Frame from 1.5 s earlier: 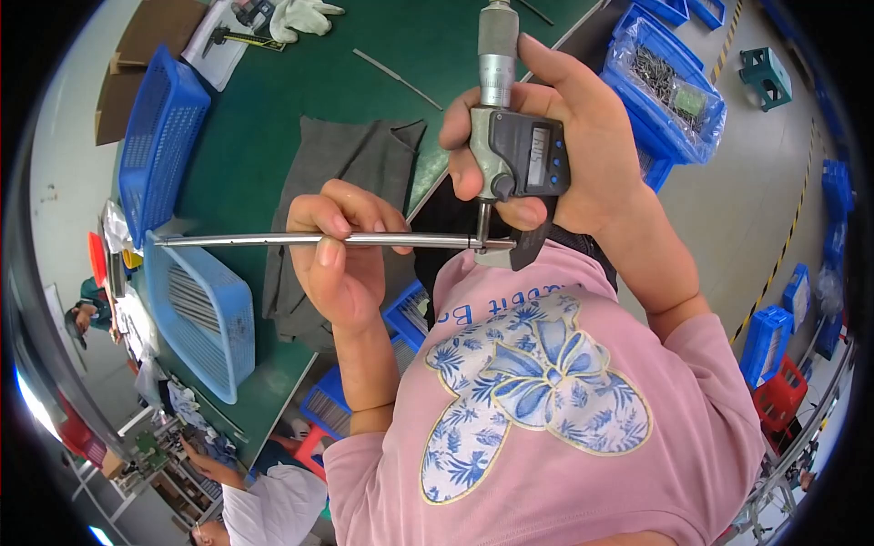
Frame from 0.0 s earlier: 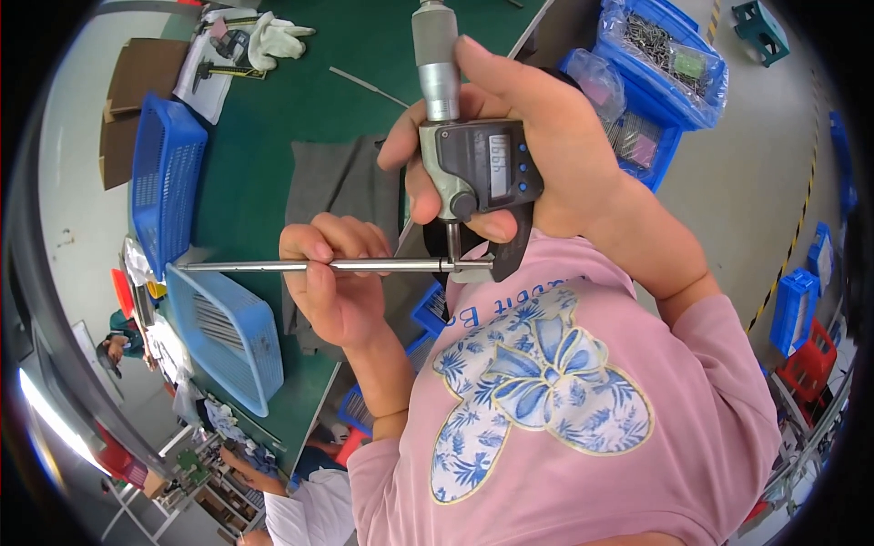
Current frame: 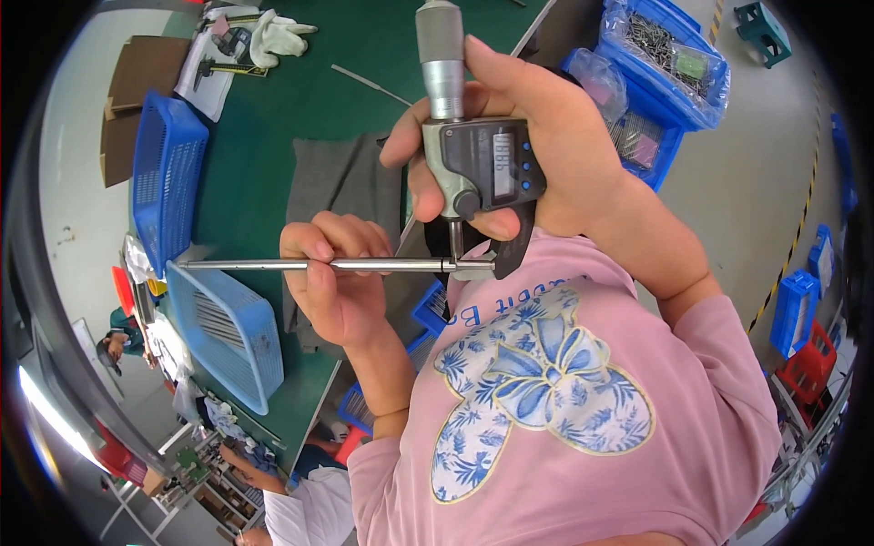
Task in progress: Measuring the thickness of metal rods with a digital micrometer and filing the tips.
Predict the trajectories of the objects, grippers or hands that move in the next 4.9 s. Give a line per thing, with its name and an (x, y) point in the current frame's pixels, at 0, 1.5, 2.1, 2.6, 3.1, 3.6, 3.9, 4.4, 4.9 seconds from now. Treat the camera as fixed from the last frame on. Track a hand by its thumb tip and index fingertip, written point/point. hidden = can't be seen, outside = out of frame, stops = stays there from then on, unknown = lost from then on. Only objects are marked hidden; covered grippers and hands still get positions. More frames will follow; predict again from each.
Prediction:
digital micrometer: (471, 150) (484, 108) (542, 63) (533, 116) (502, 178) (497, 119) (521, 114) (494, 131) (496, 137)
steel rod: (335, 265) (301, 229) (460, 107) (391, 166) (343, 190) (355, 220) (347, 232) (338, 252) (335, 252)
left hand: (315, 267)/(322, 249) (328, 228)/(339, 211) (373, 130)/(364, 134) (373, 169)/(363, 174) (345, 179)/(283, 171) (379, 213)/(386, 201) (374, 232)/(372, 210) (369, 255)/(349, 232) (377, 256)/(349, 236)
right hand: (462, 45)/(403, 160) (487, 29)/(429, 111) (522, 133)/(438, 29) (522, 156)/(493, 81) (499, 226)/(467, 131) (493, 134)/(468, 127) (529, 2)/(449, 114) (483, 39)/(427, 136) (494, 20)/(425, 142)

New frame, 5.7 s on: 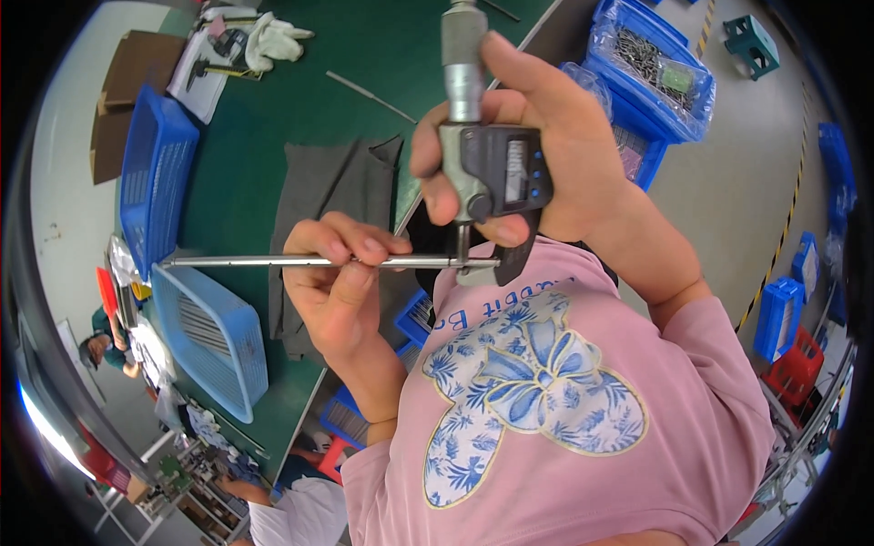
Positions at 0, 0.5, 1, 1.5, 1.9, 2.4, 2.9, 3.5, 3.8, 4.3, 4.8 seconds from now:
digital micrometer: (483, 157) (484, 161) (483, 163) (484, 163) (485, 163) (487, 170) (494, 143) (615, 127) (583, 112) (556, 109) (604, 119)
steel rod: (332, 261) (332, 261) (334, 262) (336, 263) (337, 265) (335, 269) (305, 245) (177, 148) hidden hidden hidden
left hand: (363, 271)/(338, 254) (354, 275)/(326, 251) (352, 278)/(327, 253) (350, 279)/(325, 254) (345, 279)/(322, 257) (348, 289)/(322, 263) (313, 249)/(303, 222) (164, 138)/(170, 141) (148, 167)/(150, 167) (229, 276)/(226, 274) (195, 295)/(203, 296)
right hand: (491, 30)/(410, 162) (490, 49)/(418, 158) (486, 48)/(419, 167) (492, 55)/(418, 165) (491, 57)/(419, 166) (495, 57)/(421, 175) (507, 53)/(430, 137) (638, 85)/(581, 84) (597, 68)/(542, 76) (568, 63)/(513, 74) (625, 73)/(566, 76)

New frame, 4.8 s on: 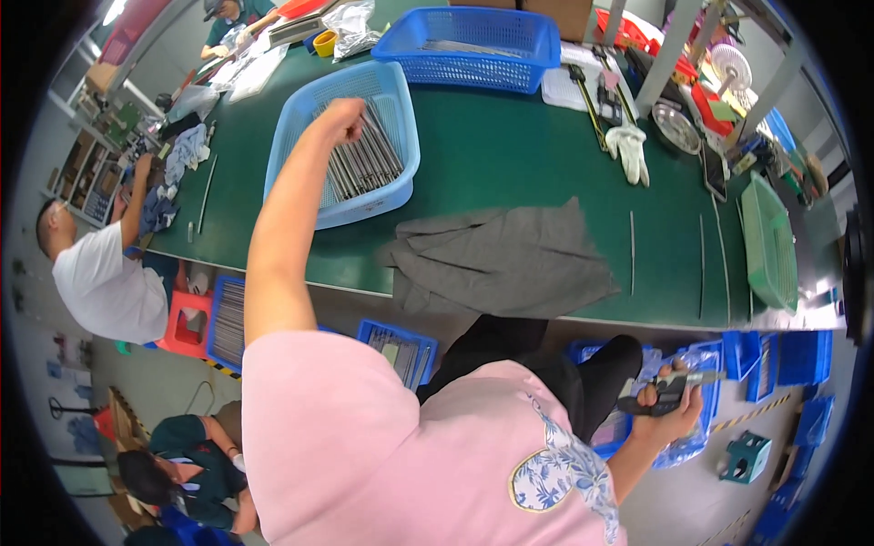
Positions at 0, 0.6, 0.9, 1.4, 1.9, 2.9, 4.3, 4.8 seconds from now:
digital micrometer: (666, 392) (675, 372) (674, 371) (664, 360) stops
steel rod: hidden (585, 277) (589, 293) (580, 288) (581, 289) (572, 288) stops
left hand: (362, 108)/(364, 117) (575, 237)/(589, 257) (583, 255)/(591, 271) (577, 253)/(584, 267) (579, 249)/(583, 265) (571, 243)/(579, 256) stops
right hand: (699, 385)/(678, 357) (719, 360)/(677, 333) (711, 352)/(673, 335) (700, 338)/(660, 323) (706, 340)/(660, 322) (705, 336)/(654, 322) (702, 338)/(651, 323) (700, 333)/(652, 331)

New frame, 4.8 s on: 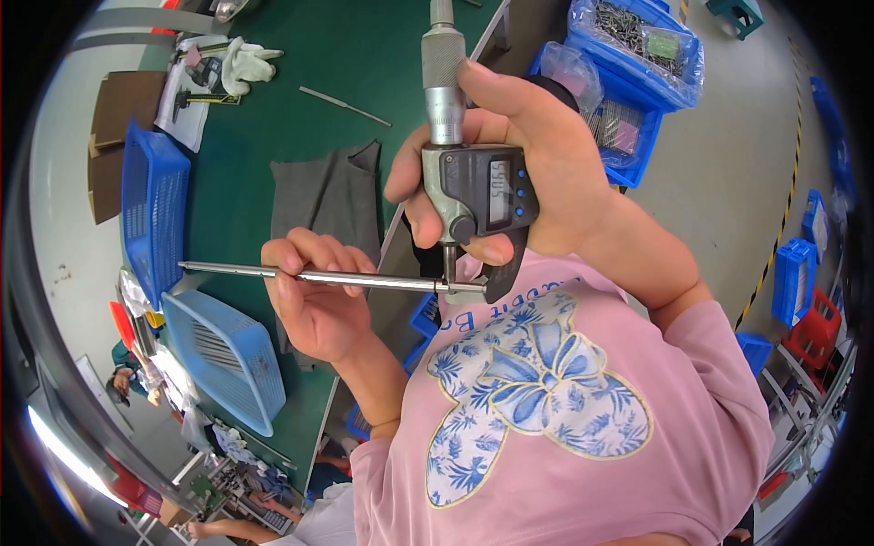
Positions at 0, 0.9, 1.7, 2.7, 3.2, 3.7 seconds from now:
digital micrometer: (467, 177) (534, 118) (515, 152) (514, 159) (515, 142) (359, 29)
steel rod: (332, 277) (339, 214) (358, 233) (361, 234) (350, 229) (338, 262)
left hand: (270, 279)/(293, 261) (323, 213)/(299, 193) (321, 226)/(308, 217) (323, 225)/(313, 222) (317, 219)/(299, 221) (330, 255)/(322, 257)
right hand: (460, 62)/(404, 187) (573, 28)/(478, 95) (546, 28)/(449, 136) (538, 47)/(457, 145) (535, 34)/(455, 129) (327, 35)/(365, 23)

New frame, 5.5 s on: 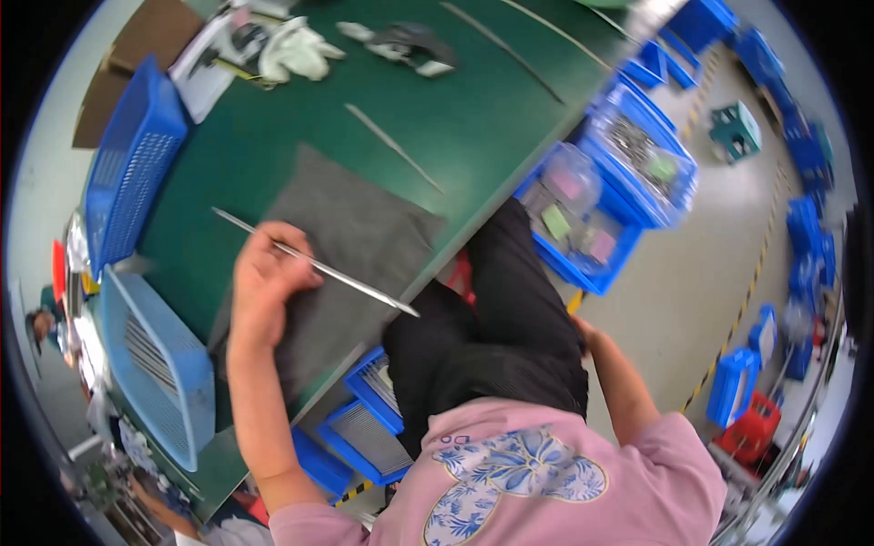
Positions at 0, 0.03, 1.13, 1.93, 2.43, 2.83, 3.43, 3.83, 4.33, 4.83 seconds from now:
steel rod: (315, 263) (314, 272) (307, 253) (346, 186) (331, 214) (324, 213) (321, 216) (315, 215) (314, 223) (307, 203)
bundle of steel rods: hidden hidden hidden (172, 382) (172, 382) (167, 370) (170, 371) (170, 371) (161, 390) (117, 420)
left hand: (300, 261)/(292, 238) (313, 274)/(299, 247) (308, 251)/(295, 245) (212, 396)/(187, 344) (208, 404)/(190, 366) (205, 401)/(190, 368) (202, 399)/(193, 381) (207, 401)/(194, 383) (195, 404)/(186, 397) (140, 415)/(127, 409)
right hand: (557, 307)/(544, 325) (561, 310)/(546, 324) (463, 259)/(457, 238) (462, 190)/(456, 198) (431, 228)/(428, 224) (423, 225)/(422, 225) (417, 229)/(416, 228) (408, 229)/(410, 228) (407, 235)/(408, 234) (409, 213)/(407, 216)

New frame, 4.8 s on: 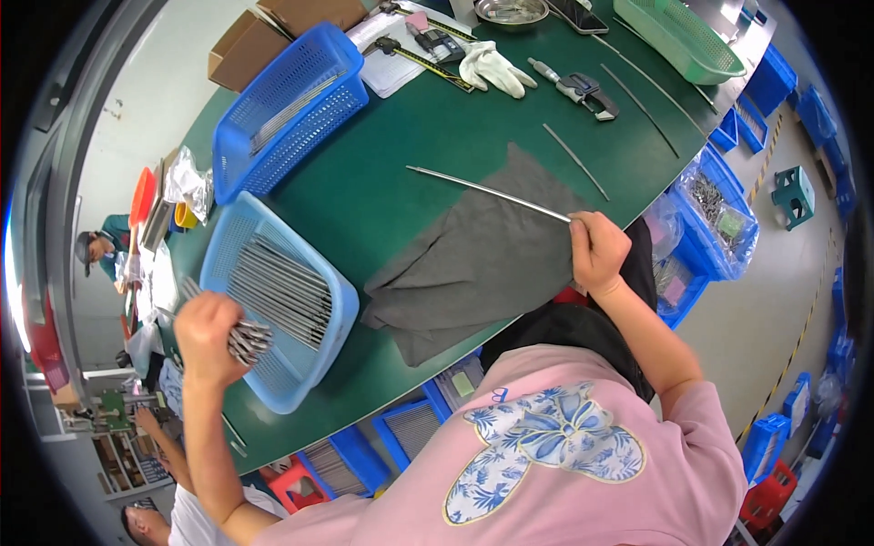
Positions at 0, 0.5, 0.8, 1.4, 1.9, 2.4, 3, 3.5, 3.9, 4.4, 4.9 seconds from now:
bundle of steel rods: (223, 324) (470, 222) (483, 195) (458, 197) (449, 197) (455, 193) (456, 197) (465, 192) (438, 206) (451, 204) (453, 201)
left hand: (239, 333)/(230, 320) (478, 254)/(484, 235) (489, 227)/(491, 211) (481, 213)/(483, 202) (495, 205)/(504, 157) (482, 216)/(489, 184) (494, 241)/(491, 181) (353, 174)/(348, 170) (295, 217)/(314, 206) (320, 194)/(335, 183) (328, 185)/(346, 176)
right hand: (573, 220)/(572, 222) (540, 228)/(544, 224) (527, 190)/(530, 190) (536, 215)/(518, 195) (555, 212)/(525, 187) (544, 206)/(529, 184) (530, 226)/(528, 193) (530, 231)/(530, 172) (523, 243)/(530, 176) (519, 246)/(538, 179) (514, 240)/(542, 180)

